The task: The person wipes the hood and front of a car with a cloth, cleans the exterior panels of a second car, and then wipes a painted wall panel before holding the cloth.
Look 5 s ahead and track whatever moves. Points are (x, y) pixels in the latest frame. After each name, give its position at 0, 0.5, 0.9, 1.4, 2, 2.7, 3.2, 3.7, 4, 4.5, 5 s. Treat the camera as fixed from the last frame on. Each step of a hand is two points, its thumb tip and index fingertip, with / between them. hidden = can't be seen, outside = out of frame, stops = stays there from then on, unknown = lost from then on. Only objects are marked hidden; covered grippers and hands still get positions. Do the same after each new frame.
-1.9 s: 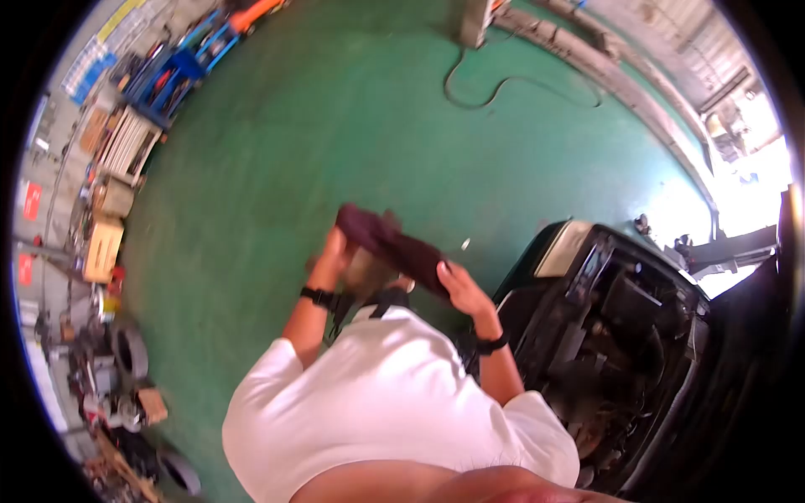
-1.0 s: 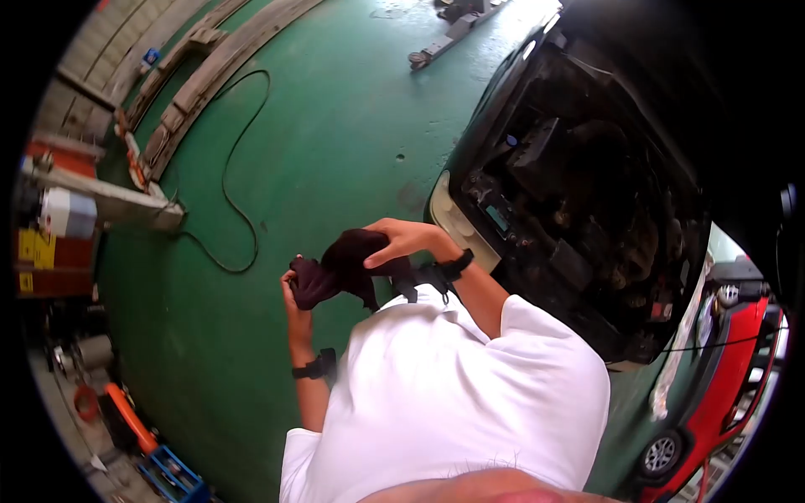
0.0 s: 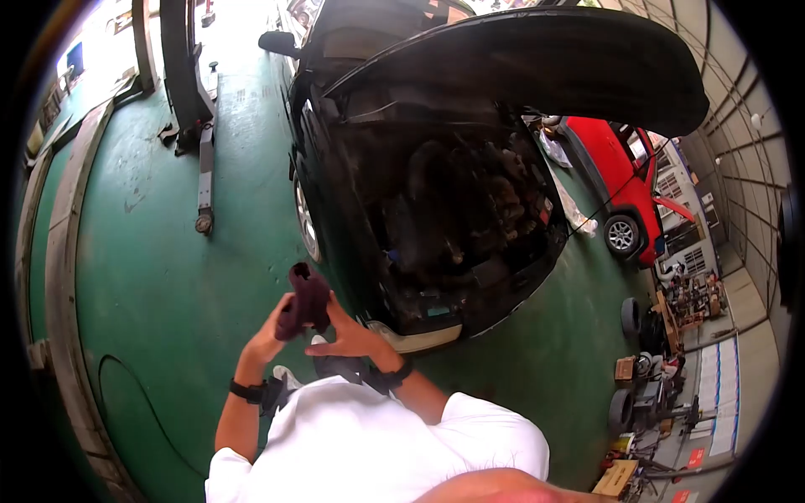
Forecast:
dark maroon cloth: (306, 301) (365, 169) (530, 100) (636, 30) (523, 14) (392, 40) (442, 29) (374, 50) (359, 34) (369, 71) (349, 65)
left hand: (288, 318)/(301, 288) (331, 198)/(354, 171) (369, 47)/(380, 19) (376, 58)/(399, 26) (374, 63)/(398, 39) (377, 69)/(399, 50) (372, 67)/(397, 44) (349, 87)/(358, 45) (360, 53)/(375, 30) (360, 77)/(371, 61) (343, 71)/(356, 61)
right hand: (311, 341)/(314, 291) (362, 181)/(376, 157) (523, 109)/(549, 87) (657, 19)/outside (530, 12)/(528, 4) (376, 48)/(377, 47) (436, 43)/(427, 29) (361, 57)/(368, 44) (355, 32)/(363, 23) (437, 21)/(450, 26) (429, 13)/(435, 20)

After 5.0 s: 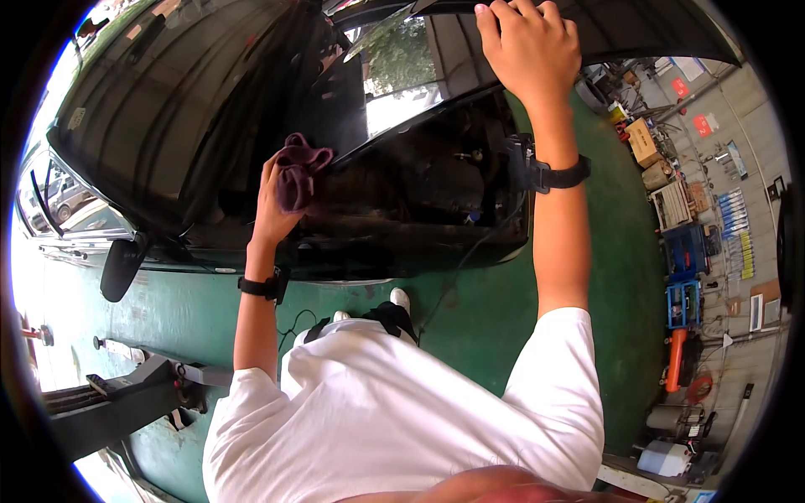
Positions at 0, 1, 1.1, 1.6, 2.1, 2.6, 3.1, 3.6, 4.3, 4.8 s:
dark maroon cloth: (299, 171) (281, 191) (269, 200) (319, 164) (299, 178) (276, 197) (325, 171) (289, 194) (382, 262) (409, 232)
left hand: (310, 186)/(295, 155) (283, 202)/(274, 184) (276, 210)/(265, 193) (318, 181)/(307, 158) (301, 194)/(289, 175) (281, 213)/(269, 197) (322, 188)/(311, 158) (284, 201)/(277, 183) (378, 289)/(377, 255) (273, 274)/(272, 264)
right hand: (486, 10)/(505, 22) (489, 8)/(501, 17) (493, 8)/(504, 17) (411, 128)/(419, 130) (405, 131)/(413, 133) (410, 125)/(415, 129) (403, 138)/(409, 136) (499, 215)/(494, 213) (372, 279)/(376, 242) (400, 241)/(415, 225)

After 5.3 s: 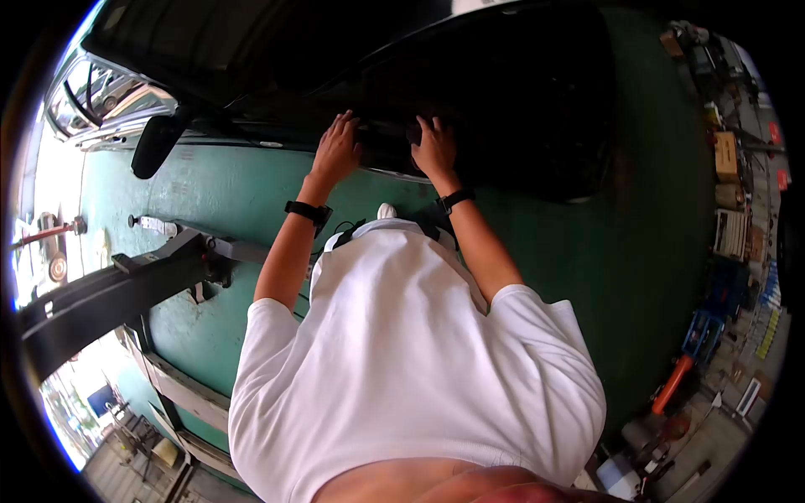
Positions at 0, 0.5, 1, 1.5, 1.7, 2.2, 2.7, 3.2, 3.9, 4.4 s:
dark maroon cloth: (424, 126) (534, 159) (519, 147) (493, 137) (524, 146) (558, 160) (553, 160) (546, 160) (554, 163) (535, 155)
left hand: (358, 142)/(358, 119) (379, 128)/(383, 102) (387, 135)/(389, 112) (385, 137)/(387, 115) (387, 138)/(388, 113) (416, 148)/(393, 111) (413, 150)/(384, 112) stops
right hand: (414, 143)/(422, 119) (529, 162)/(534, 152) (514, 150)/(515, 149) (488, 146)/(487, 143) (515, 152)/(517, 153) (553, 168)/(553, 162) (550, 167)/(546, 161) (545, 165)/(540, 160) (556, 171)/(550, 164) (532, 161)/(532, 159)

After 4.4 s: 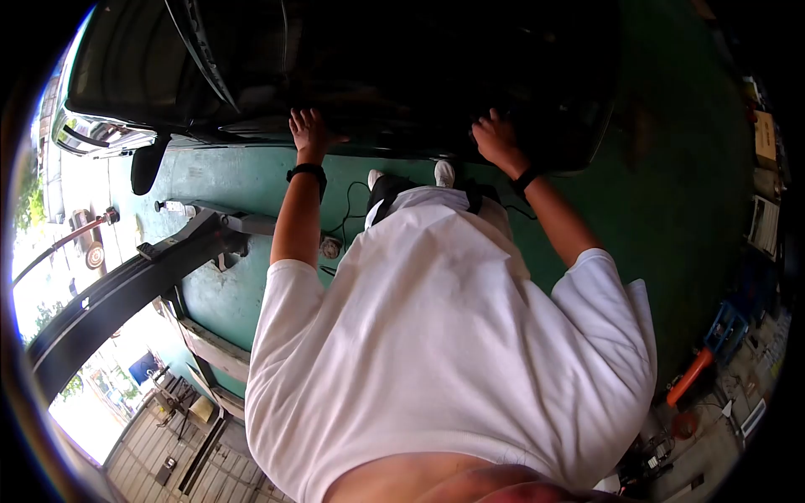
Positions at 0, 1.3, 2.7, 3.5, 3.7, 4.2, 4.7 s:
dark maroon cloth: (483, 128) (419, 120) (413, 113) (397, 110) (351, 110) (369, 105) (354, 102)
left hand: (343, 140)/(310, 108) (148, 354)/(100, 327) (263, 180)/(269, 160) (280, 144)/(257, 123) (279, 149)/(256, 124) (269, 152)/(259, 124) (268, 154)/(261, 126)
right hand: (478, 135)/(480, 133) (421, 123)/(416, 119) (411, 115)/(406, 110) (404, 113)/(392, 104) (358, 110)/(347, 104) (372, 107)/(365, 103) (357, 102)/(347, 98)

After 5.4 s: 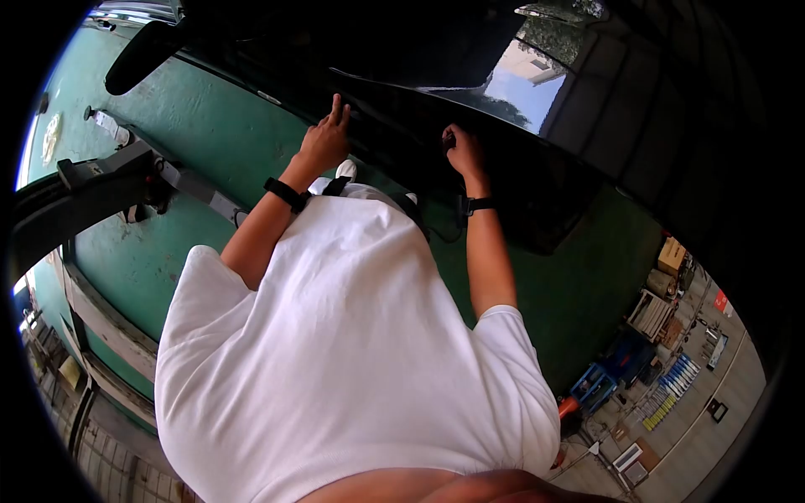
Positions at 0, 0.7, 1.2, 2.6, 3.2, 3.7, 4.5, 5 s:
dark maroon cloth: (449, 141) (415, 119) (410, 119) (434, 132) (468, 169) (550, 225) (741, 397) hidden
left hand: (343, 144)/(347, 106) (336, 145)/(345, 109) (339, 144)/(349, 107) (387, 132)/(373, 127) (453, 186)/(469, 160) (529, 242)/(531, 230) (652, 225)/(712, 201) (625, 179)/(688, 163)
right hand: (451, 143)/(446, 135) (416, 126)/(406, 113) (415, 126)/(405, 114) (432, 139)/(430, 130) (475, 177)/(480, 166) (555, 240)/(579, 226) unknown

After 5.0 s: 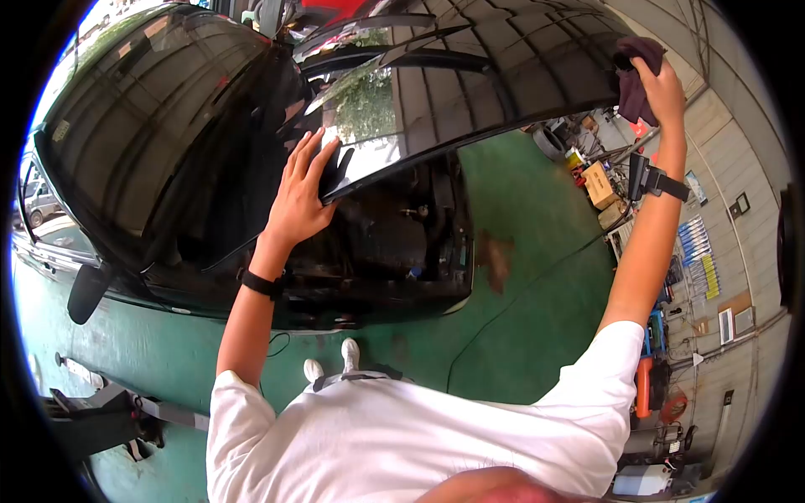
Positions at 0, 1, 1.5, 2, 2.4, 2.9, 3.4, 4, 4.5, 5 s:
dark maroon cloth: (636, 78) (343, 198) (321, 190) (319, 200) (320, 196) (264, 226) (361, 187) (228, 257) (219, 251) (251, 206)
left hand: (332, 192)/(336, 139) (326, 196)/(314, 147) (312, 213)/(294, 180) (356, 241)/(310, 155) (320, 218)/(302, 194) (276, 239)/(265, 223) (357, 201)/(356, 161) (234, 258)/(226, 245) (225, 254)/(219, 244) (254, 198)/(246, 184)
right hand: (635, 55)/(640, 47) (318, 192)/(319, 159) (339, 189)/(352, 165) (316, 195)/(329, 182) (488, 69)/(501, 72) (537, 55)/(551, 60) (536, 61)/(549, 64) (540, 60)/(552, 62) (530, 63)/(550, 66) (523, 63)/(546, 69)

